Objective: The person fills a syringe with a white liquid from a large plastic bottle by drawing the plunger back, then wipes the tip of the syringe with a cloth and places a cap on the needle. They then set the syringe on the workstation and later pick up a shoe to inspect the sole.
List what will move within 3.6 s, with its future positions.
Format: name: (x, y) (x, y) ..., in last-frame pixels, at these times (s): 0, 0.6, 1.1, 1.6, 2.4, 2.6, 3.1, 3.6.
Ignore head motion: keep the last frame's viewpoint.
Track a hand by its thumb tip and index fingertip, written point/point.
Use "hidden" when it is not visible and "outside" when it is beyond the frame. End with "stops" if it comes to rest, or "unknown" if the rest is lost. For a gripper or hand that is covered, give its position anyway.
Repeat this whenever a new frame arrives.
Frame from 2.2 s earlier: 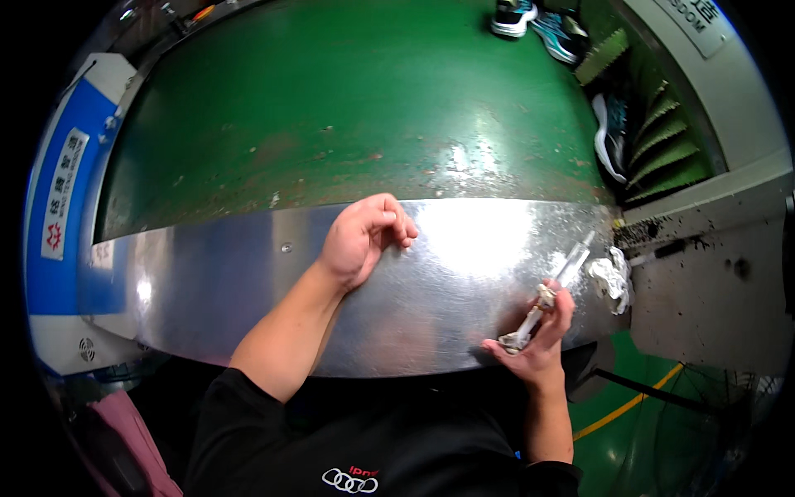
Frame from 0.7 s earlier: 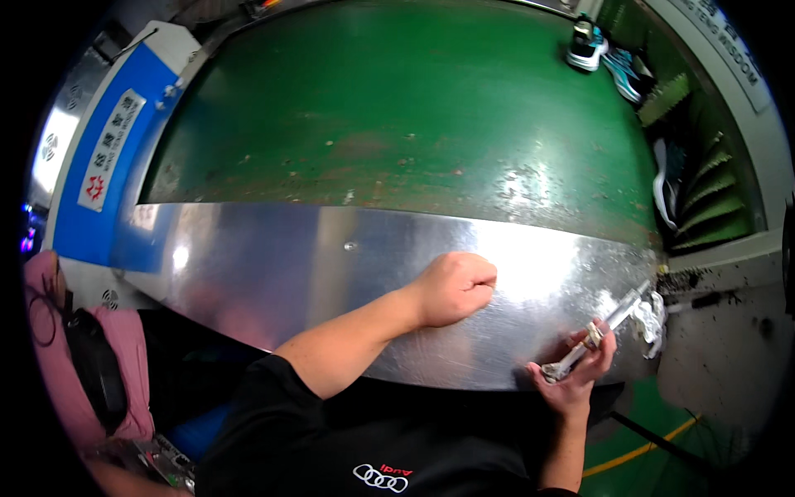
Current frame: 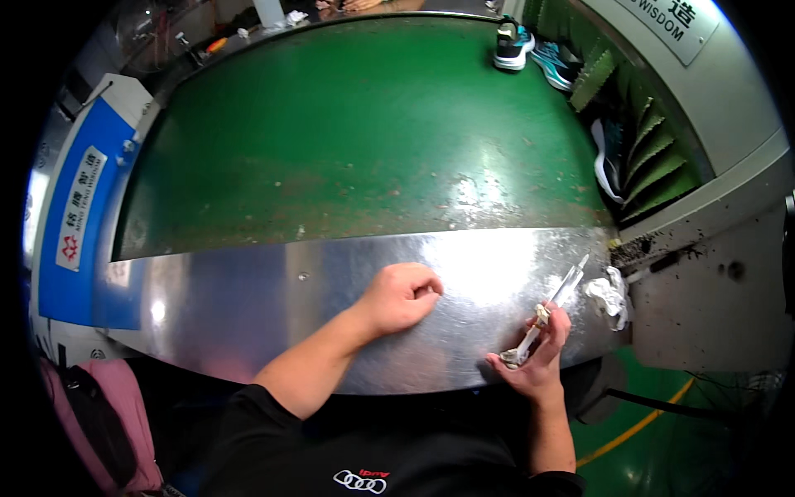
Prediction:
clear plastic syringe: (545, 312) (440, 318) (435, 322) (434, 325) (429, 327) stops
left hand: (428, 294)/(431, 291) (443, 302)/(453, 297) (441, 303)/(450, 303) (443, 317)/(449, 310) (440, 325)/(443, 314) (436, 329)/(442, 313) (435, 327)/(441, 312) (432, 315)/(442, 311)
right hand: (485, 358)/(544, 311) (423, 386)/(423, 332) (463, 287)/(462, 270) (461, 268)/(456, 264) (464, 274)/(465, 275) stops

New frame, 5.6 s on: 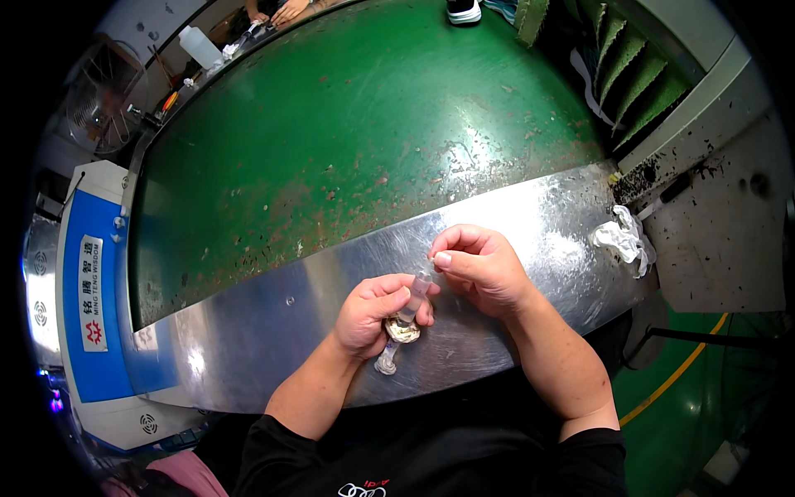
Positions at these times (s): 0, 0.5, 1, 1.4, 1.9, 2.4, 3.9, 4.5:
clear plastic syringe: (406, 316) (414, 318) (407, 315) (402, 315) (415, 319) (403, 321) (357, 285) (381, 294)
left hand: (404, 292)/(431, 288) (412, 303)/(433, 290) (404, 291)/(429, 284) (397, 289)/(421, 282) (397, 282)/(424, 294) (393, 277)/(416, 288) (331, 239)/(370, 236) (350, 243)/(381, 243)
right hand: (437, 258)/(435, 253) (444, 263)/(448, 261) (447, 248)/(450, 250) (450, 240)/(450, 243) (429, 258)/(417, 254) (421, 260)/(417, 258) (382, 370)/(351, 285) (396, 366)/(368, 291)

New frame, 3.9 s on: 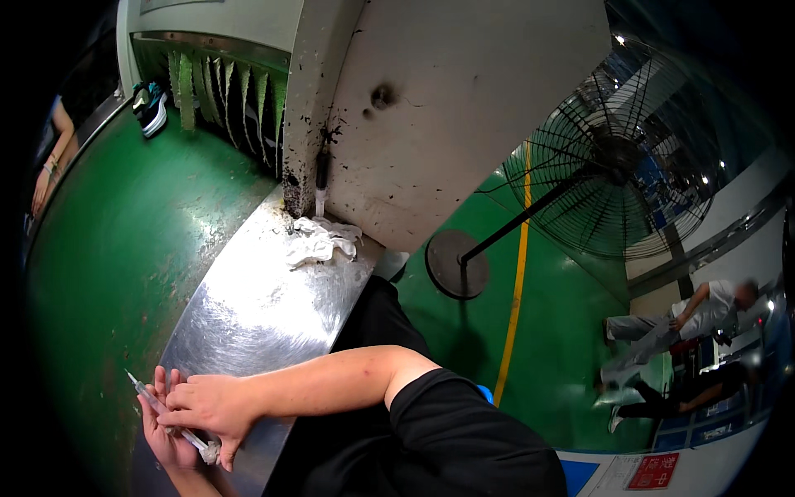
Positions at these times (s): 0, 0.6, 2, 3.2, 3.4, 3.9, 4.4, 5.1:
clear plastic syringe: (171, 419) (187, 415) (194, 396) (186, 374) (190, 374) (201, 372) (207, 372) (208, 373)
left hand: (138, 396)/(154, 379) (149, 392)/(161, 379) (164, 371)/(172, 360) (164, 378)/(175, 358) (168, 379)/(180, 363) (194, 385)/(199, 378) (207, 391)/(207, 385) (204, 394)/(207, 386)
right hand: (236, 467)/(166, 422) (242, 459)/(176, 418) (241, 441)/(176, 395) (225, 438)/(181, 341) (223, 435)/(183, 339) (231, 433)/(197, 341) (233, 431)/(203, 341) (237, 431)/(203, 347)

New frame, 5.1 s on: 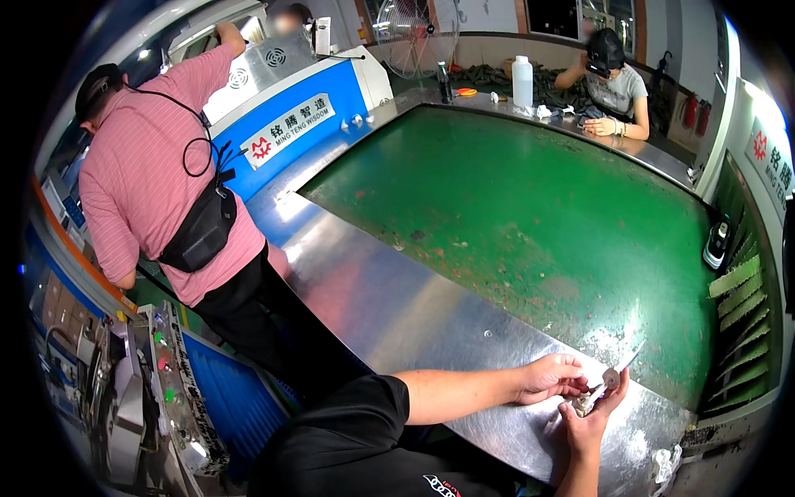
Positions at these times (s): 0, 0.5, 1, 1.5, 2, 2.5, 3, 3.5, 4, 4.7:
clear plastic syringe: (610, 379) (606, 380) (602, 379) (600, 377) (599, 376) (599, 374) (598, 372) stops
right hand: (558, 407)/(624, 370) (554, 408)/(621, 370) (551, 406)/(617, 369) (547, 404)/(615, 368) (546, 403)/(613, 365) (545, 401)/(613, 364) (544, 399)/(612, 362) stops

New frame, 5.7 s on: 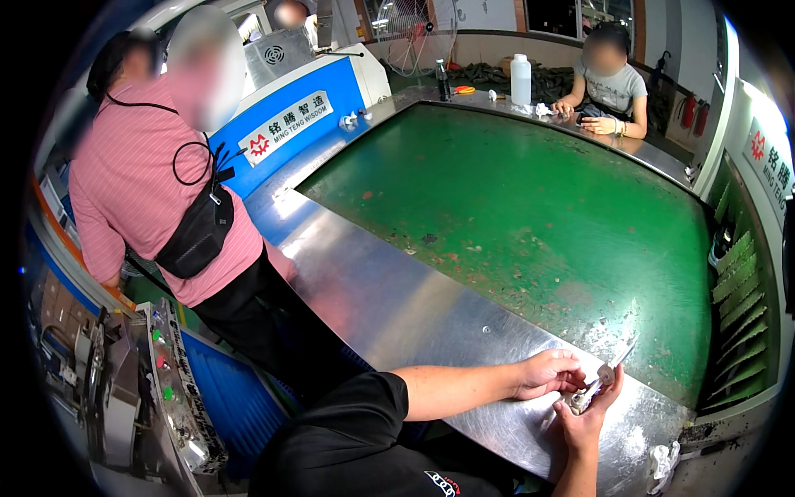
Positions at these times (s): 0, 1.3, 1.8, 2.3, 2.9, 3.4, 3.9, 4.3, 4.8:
clear plastic syringe: (605, 375) (608, 369) (610, 367) (611, 365) (613, 363) (618, 361) (634, 356) stops
right hand: (552, 405)/(619, 366) (554, 400)/(622, 360) (555, 399)/(624, 357) (557, 397)/(628, 355) (557, 397)/(627, 353) (563, 391)/(636, 352) (607, 385)/(647, 350) (607, 386)/(648, 349) (599, 388)/(647, 350)

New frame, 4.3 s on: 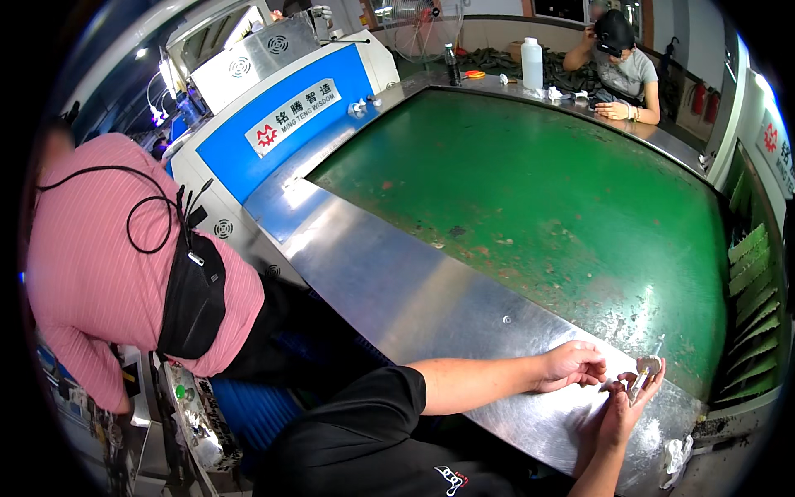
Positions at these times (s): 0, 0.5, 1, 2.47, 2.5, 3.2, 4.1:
clear plastic syringe: (646, 367) (644, 367) (644, 366) (640, 363) (640, 363) (632, 364) (624, 364)
left hand: (598, 355)/(603, 361) (597, 355)/(600, 362) (596, 354)/(602, 360) (590, 352)/(594, 361) (590, 352)/(594, 361) (586, 346)/(589, 360) (585, 345)/(590, 355)
right hand: (621, 396)/(659, 359) (614, 397)/(657, 359) (613, 397)/(654, 360) (629, 398)/(658, 357) (627, 398)/(658, 357) (582, 387)/(647, 356) (568, 387)/(640, 355)

